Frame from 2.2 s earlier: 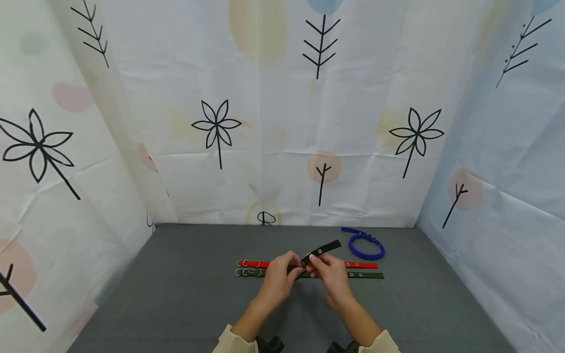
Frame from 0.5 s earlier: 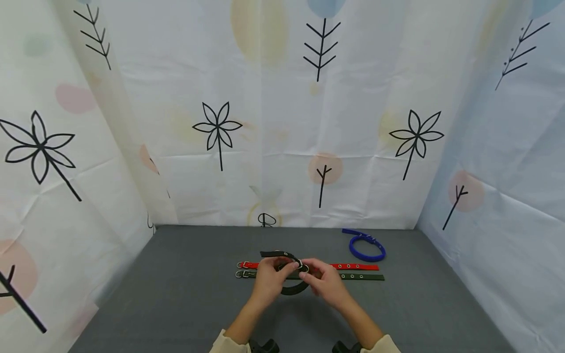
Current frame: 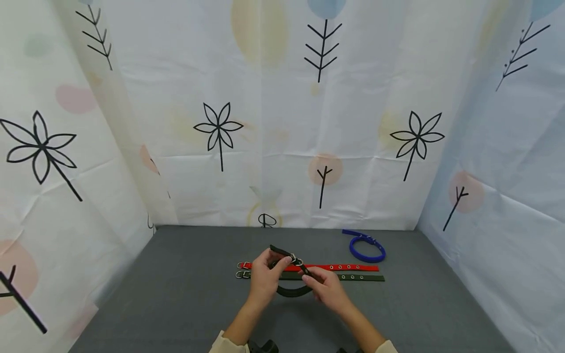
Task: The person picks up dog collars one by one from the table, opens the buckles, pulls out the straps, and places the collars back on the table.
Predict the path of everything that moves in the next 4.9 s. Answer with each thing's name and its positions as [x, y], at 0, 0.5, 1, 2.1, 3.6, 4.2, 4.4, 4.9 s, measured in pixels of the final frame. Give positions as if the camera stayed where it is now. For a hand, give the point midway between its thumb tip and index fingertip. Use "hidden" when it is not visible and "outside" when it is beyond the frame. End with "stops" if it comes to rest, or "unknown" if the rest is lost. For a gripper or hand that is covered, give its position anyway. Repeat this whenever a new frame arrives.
black dog collar: [293, 277] [293, 278] [297, 284] [299, 284] [296, 261] [302, 259] stops
left hand: [288, 260] [288, 262] [295, 270] [288, 271] [235, 243] [241, 249] [244, 251] [243, 254]
right hand: [300, 278] [302, 281] [298, 271] [308, 277] [357, 256] [364, 260] [365, 261] [371, 261]

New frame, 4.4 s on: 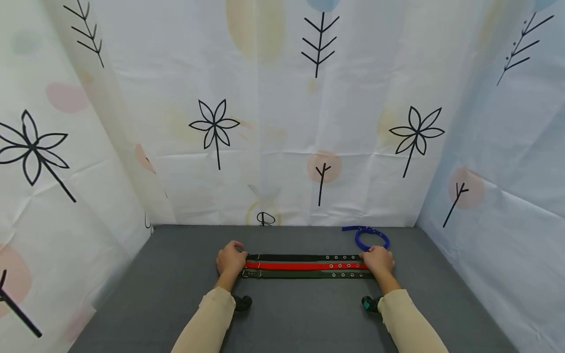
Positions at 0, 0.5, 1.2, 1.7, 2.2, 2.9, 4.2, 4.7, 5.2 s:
blue dog collar: [370, 237] [370, 237] [370, 237] [370, 238] [369, 240] [372, 241] [345, 255] [330, 265] [317, 271]
left hand: [242, 250] [241, 253] [237, 256] [236, 256] [237, 257] [237, 258] [248, 256] [265, 257] [280, 256]
right hand: [365, 259] [370, 259] [387, 249] [386, 242] [384, 243] [390, 247] [359, 255] [342, 263] [329, 266]

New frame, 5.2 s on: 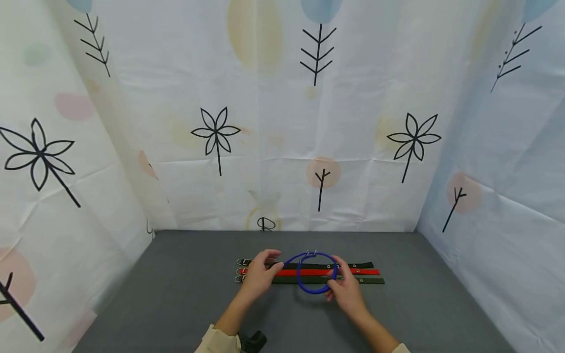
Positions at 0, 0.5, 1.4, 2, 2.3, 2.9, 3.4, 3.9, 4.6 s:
blue dog collar: [315, 272] [308, 274] [302, 278] [302, 280] [302, 281] [301, 284] stops
left hand: [281, 260] [291, 264] [295, 268] [301, 275] [302, 277] stops
right hand: [329, 270] [320, 271] [314, 270] [304, 273] [301, 276] stops

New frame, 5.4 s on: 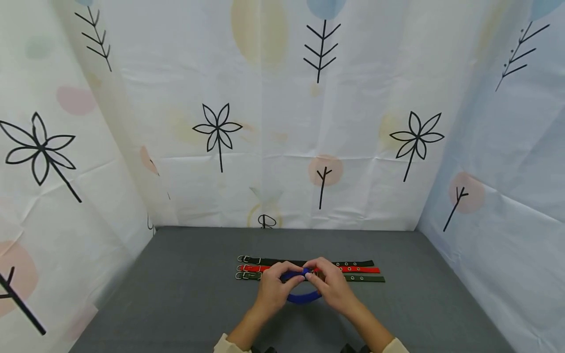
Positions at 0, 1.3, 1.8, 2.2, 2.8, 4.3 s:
blue dog collar: [303, 285] [304, 285] [305, 279] [304, 273] stops

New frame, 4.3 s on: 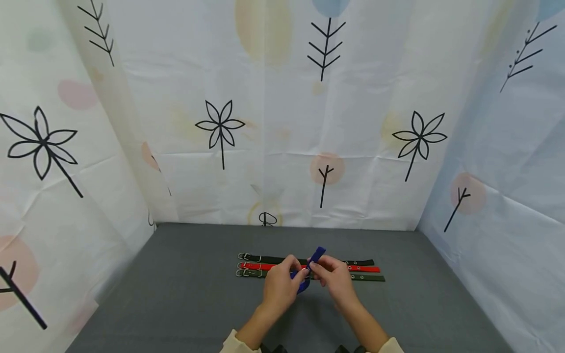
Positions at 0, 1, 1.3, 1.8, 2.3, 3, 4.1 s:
blue dog collar: [307, 272] [300, 278] [301, 280] [302, 281] [300, 282] [300, 285] [306, 295]
left hand: [303, 273] [298, 264] [297, 264] [294, 264] [296, 268] stops
right hand: [309, 265] [307, 274] [310, 277] [315, 283] [307, 273] [305, 273] [317, 285]

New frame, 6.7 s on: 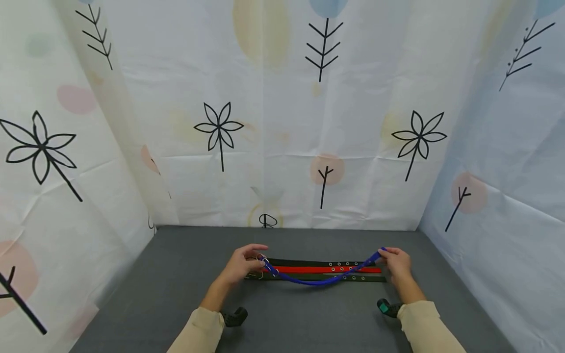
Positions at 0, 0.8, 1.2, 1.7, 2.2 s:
blue dog collar: [320, 283] [313, 256] [314, 254] [309, 254] [308, 254]
left hand: [264, 257] [251, 247] [251, 245] [246, 245] [246, 248]

